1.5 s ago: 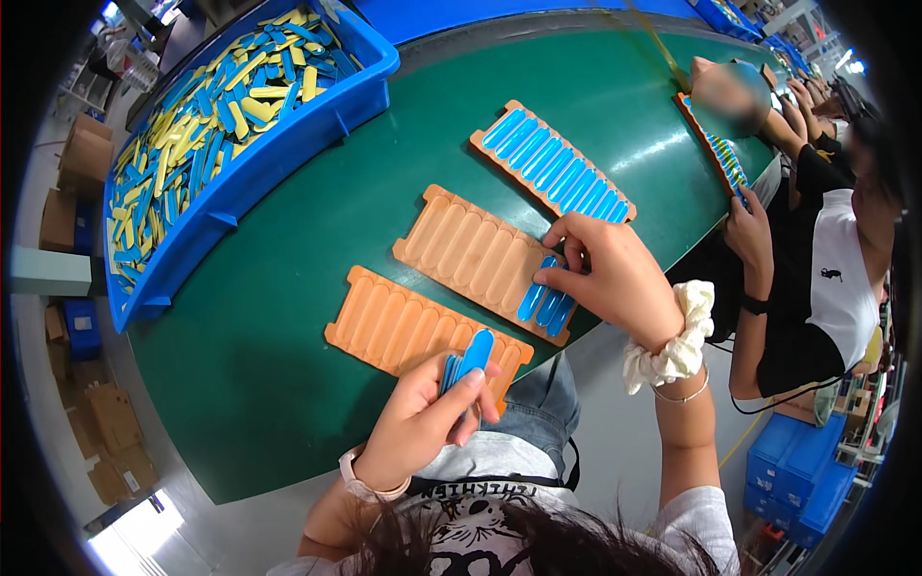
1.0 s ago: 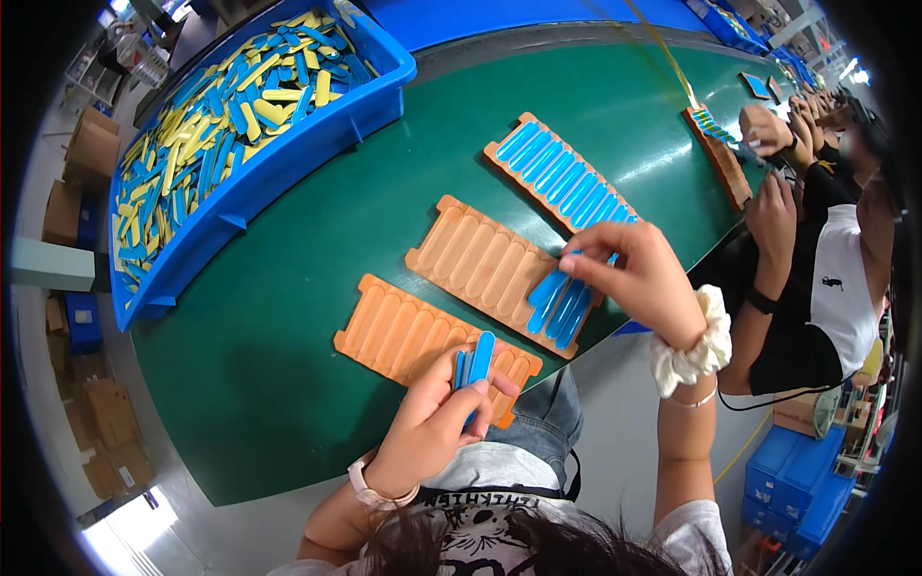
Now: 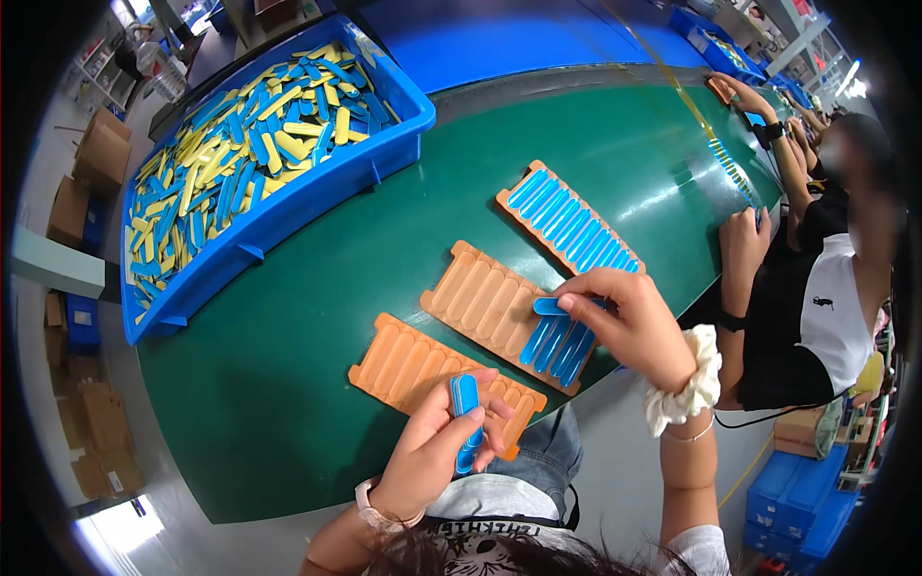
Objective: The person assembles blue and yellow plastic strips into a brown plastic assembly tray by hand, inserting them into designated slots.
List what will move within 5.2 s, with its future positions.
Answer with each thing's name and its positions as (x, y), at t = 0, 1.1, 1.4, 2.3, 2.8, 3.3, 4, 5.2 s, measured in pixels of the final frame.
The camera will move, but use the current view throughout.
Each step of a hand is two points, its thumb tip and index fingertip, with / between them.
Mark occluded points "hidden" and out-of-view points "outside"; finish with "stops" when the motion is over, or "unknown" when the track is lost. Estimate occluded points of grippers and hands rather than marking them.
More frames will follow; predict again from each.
bunch of blue plastic strips: (465, 415) (449, 404) (467, 395) (450, 414) (449, 404) (413, 416) (435, 405) (395, 412)
blue plastic strip: (559, 307) (538, 330) stops
blue plastic strip: hidden (540, 295) (554, 282) (526, 318) stops
blue plastic strip: hidden hidden hidden (486, 388) (516, 289) (510, 311) stops
blue plastic strip: hidden hidden hidden hidden hidden (446, 386) (514, 260) hidden
left hand: (477, 400)/(488, 376) (462, 394)/(477, 382) (477, 400)/(487, 390) (482, 410)/(479, 407) (461, 406)/(464, 393) (439, 396)/(442, 408) (436, 390)/(456, 399) (438, 396)/(440, 394)
right hand: (567, 304)/(562, 302) (553, 299)/(544, 297) (546, 284)/(559, 265) (498, 382)/(492, 362) (521, 280)/(531, 256) (455, 420)/(438, 404) (511, 255)/(527, 230) (448, 366)/(439, 345)

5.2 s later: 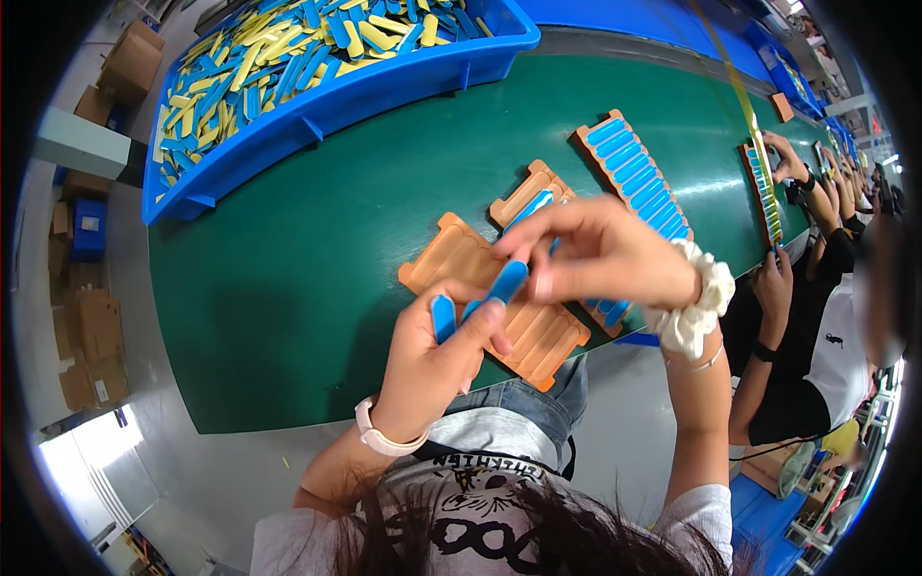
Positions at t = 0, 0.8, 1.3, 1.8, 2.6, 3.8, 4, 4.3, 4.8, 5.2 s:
bunch of blue plastic strips: (444, 320) (407, 327) (387, 312) (392, 308) (418, 318) (502, 385) (517, 380) (514, 402) (524, 385) (503, 397)
blue plastic strip: (503, 288) (559, 172) (528, 199) stops
blue plastic strip: hidden hidden hidden hidden hidden hidden hidden (560, 400) (589, 337) (581, 331)
left hand: (497, 308)/(493, 309) (439, 298)/(431, 318) (403, 274)/(404, 298) (405, 273)/(407, 297) (423, 292)/(446, 296) (515, 390)/(531, 381) (530, 389)/(545, 382) (550, 412)/(547, 413) (534, 396)/(550, 381) (536, 402)/(530, 405)
right hand: (524, 273)/(510, 253) (559, 174)/(571, 166) (548, 202)/(567, 169) (547, 182)/(561, 162) (566, 248)/(577, 213) (580, 339)/(601, 304) (588, 361)/(610, 328) (563, 400)/(554, 392) (592, 338)/(593, 330) (579, 336)/(583, 311)

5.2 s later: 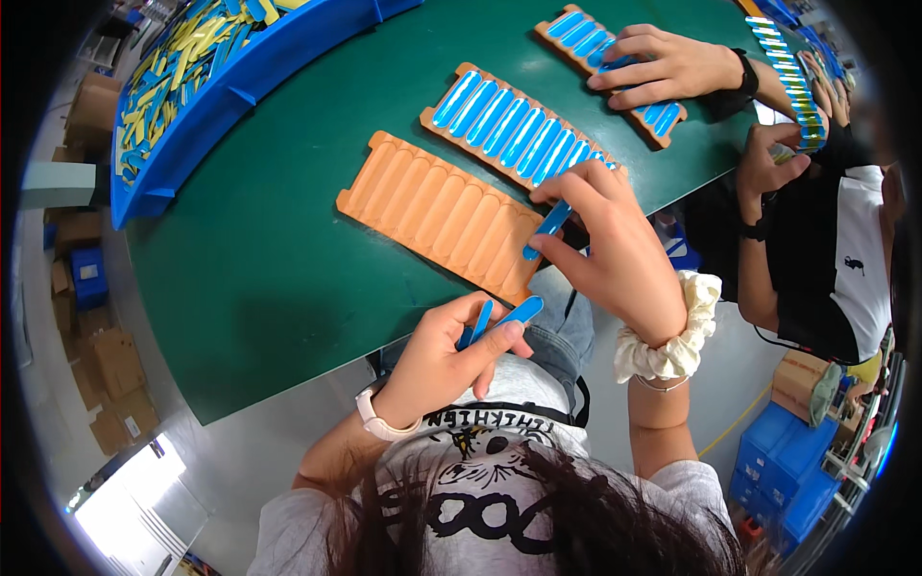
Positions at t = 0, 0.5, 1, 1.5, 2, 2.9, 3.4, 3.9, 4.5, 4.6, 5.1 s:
bunch of blue plastic strips: (477, 325) (479, 314) (468, 303) (460, 309) (474, 322) (447, 324) (429, 326) (477, 331) (452, 281) (431, 278) (411, 279)
blue plastic strip: (546, 230) (525, 261) (528, 255) (522, 270) stops
blue plastic strip: (516, 315) (517, 306) (503, 295) (497, 298) (523, 242) (507, 255) stops
blue plastic strip: hidden hidden hidden hidden hidden (509, 234) (482, 253) stops
blue plastic strip: hidden hidden hidden hidden hidden hidden hidden (485, 324) (519, 208) (510, 198) (489, 221)
left hand: (515, 326)/(512, 332) (515, 316)/(514, 321) (504, 309)/(510, 307) (496, 314)/(502, 308) (486, 322)/(510, 332) (461, 321)/(469, 317) (310, 242)/(439, 215) (412, 276)/(473, 224) (438, 293)/(446, 296) (425, 291)/(429, 295) (406, 287)/(396, 300)
right hand: (552, 243)/(549, 213) (548, 265)/(565, 226) (546, 251)/(566, 224) (539, 271)/(574, 220) (547, 221)/(560, 207) (539, 209)/(550, 197) (490, 288)/(504, 243) (514, 290)/(519, 279) (542, 197)/(539, 189) (535, 193)/(535, 187) (512, 207)/(514, 186)

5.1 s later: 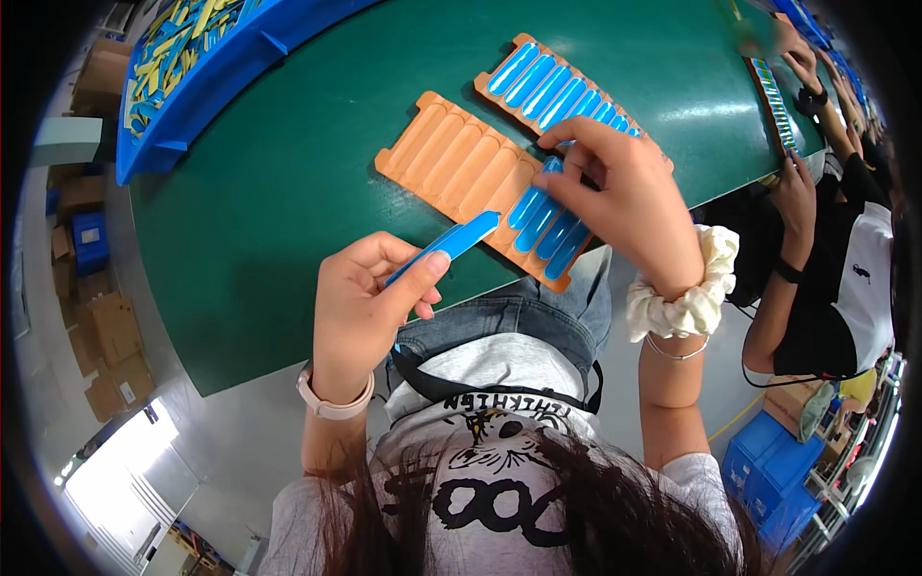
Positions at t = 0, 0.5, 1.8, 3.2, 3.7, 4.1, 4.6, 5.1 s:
bunch of blue plastic strips: (447, 248) (442, 207) hidden hidden hidden hidden hidden hidden
brown slotted tray: (490, 186) (490, 186) (506, 195) (490, 185) (490, 185) (515, 184) (500, 194) (512, 172)
blue plastic strip: hidden (488, 213) (518, 186) stops
blue plastic strip: hidden hidden (481, 183) (505, 176) stops
left hand: (441, 256)/(428, 269) (435, 225)/(438, 227) (473, 182)/(510, 97) (535, 328)/(526, 324) (491, 323)/(480, 317) (470, 281)/(486, 240) outside outside
right hand: (557, 183)/(560, 162) (533, 187)/(530, 177) (541, 264)/(552, 225) (549, 284)/(620, 202) (537, 281)/(598, 206) (538, 288)/(562, 223) (534, 297)/(600, 221) (538, 279)/(605, 203)

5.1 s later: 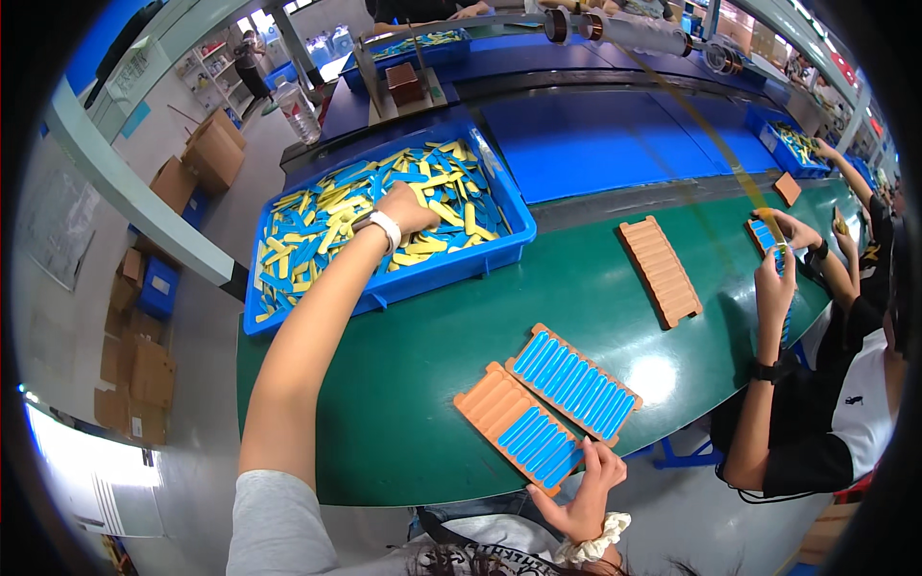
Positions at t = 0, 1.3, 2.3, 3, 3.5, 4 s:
bunch of blue and yellow strips: hidden (451, 161) (394, 137) (381, 142) (505, 418) (455, 455)
left hand: (441, 225)/(397, 199) (464, 178)/(429, 173) (413, 157)/(408, 152) (409, 152)/(399, 157) (532, 415)/(527, 406) (469, 457)/(473, 463)
right hand: (534, 491)/(587, 444) (534, 492)/(567, 451) (533, 488)/(565, 449) (545, 492)/(583, 452) (506, 471)/(519, 455) (500, 502)/(496, 489)

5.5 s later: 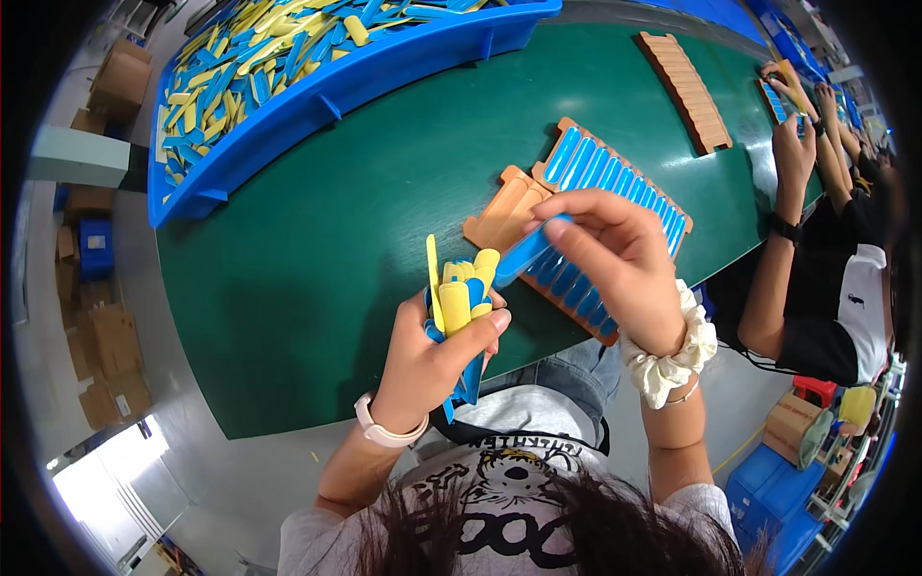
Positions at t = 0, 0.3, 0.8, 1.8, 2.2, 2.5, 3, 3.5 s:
bunch of blue and yellow strips: (460, 310) (432, 291) (384, 291) (393, 286) (405, 282) stops
blue plastic strip: (524, 253) (516, 255) (589, 180) (533, 202) (514, 217) (504, 224) stops
blue plastic strip: hidden hidden (390, 180) (390, 180) (390, 180) (390, 180) (434, 167) (489, 180)
left hand: (501, 316)/(494, 307) (477, 284)/(472, 277) (417, 267)/(412, 266) (427, 264)/(428, 262) (441, 267)/(442, 266) (444, 265)/(443, 263) (441, 263)/(441, 261) (438, 261)/(437, 255)
right hand: (543, 236)/(534, 224) (546, 238)/(534, 203) (592, 187)/(565, 191) (546, 193)/(546, 180) (530, 204)/(544, 184) (441, 174)/(465, 147) (439, 160)/(450, 133) (502, 143)/(513, 141)

